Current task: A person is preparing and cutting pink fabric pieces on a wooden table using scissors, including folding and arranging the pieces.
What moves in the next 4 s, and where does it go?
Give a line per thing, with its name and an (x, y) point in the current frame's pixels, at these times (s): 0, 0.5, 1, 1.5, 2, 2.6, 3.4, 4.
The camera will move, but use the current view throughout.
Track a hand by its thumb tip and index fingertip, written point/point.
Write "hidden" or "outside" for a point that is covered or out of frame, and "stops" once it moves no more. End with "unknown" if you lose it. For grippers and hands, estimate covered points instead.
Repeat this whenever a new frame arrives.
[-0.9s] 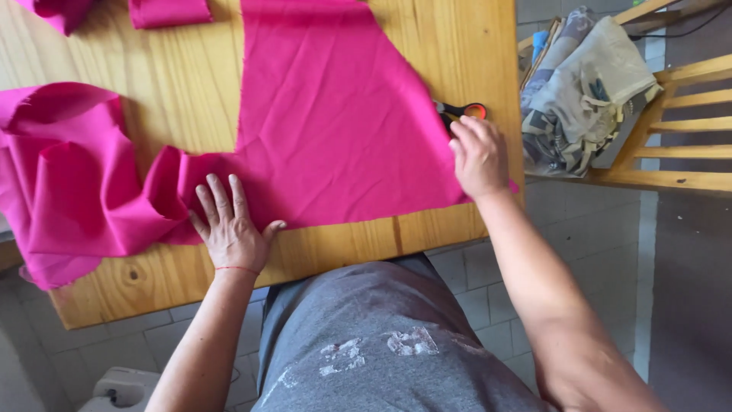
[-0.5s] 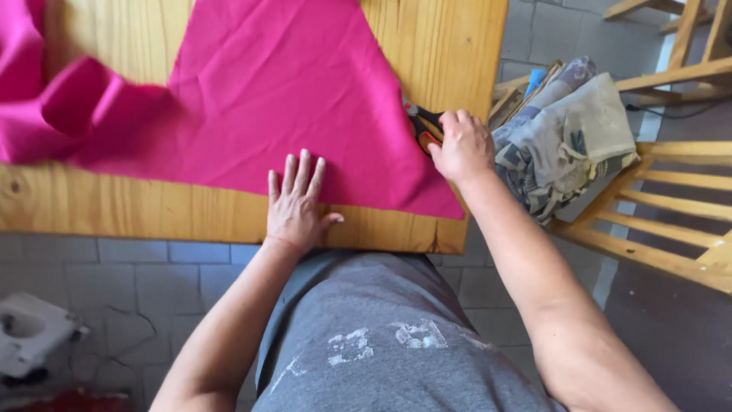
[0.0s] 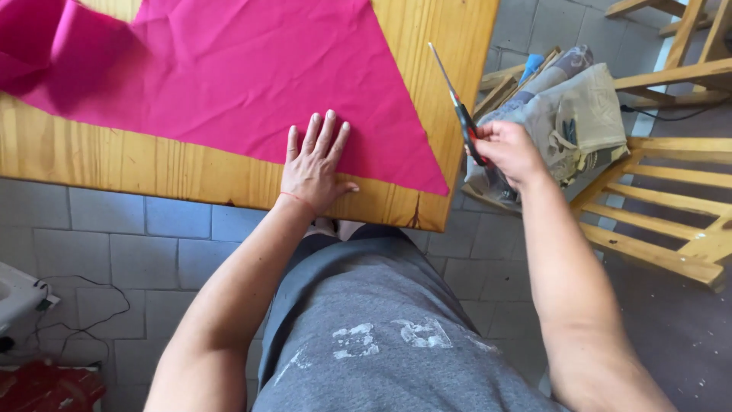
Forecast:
scissors with black and red handles: (461, 111) (485, 147) (489, 144) (474, 185) (411, 236) (392, 231) (379, 222) (381, 229)
left hand: (357, 190)/(348, 124) (410, 209)/(410, 147) (451, 204)/(452, 173) (392, 209)/(377, 155) (361, 229)/(382, 173) (357, 225)/(385, 184) (390, 205)/(392, 205) (386, 215)/(395, 214)
right hand: (467, 144)/(472, 138) (488, 182)/(480, 176) (511, 162)/(502, 171) (488, 206)/(480, 217) (408, 255)/(397, 267) (385, 250)/(371, 263) (392, 265)/(397, 254) (392, 270)/(378, 241)

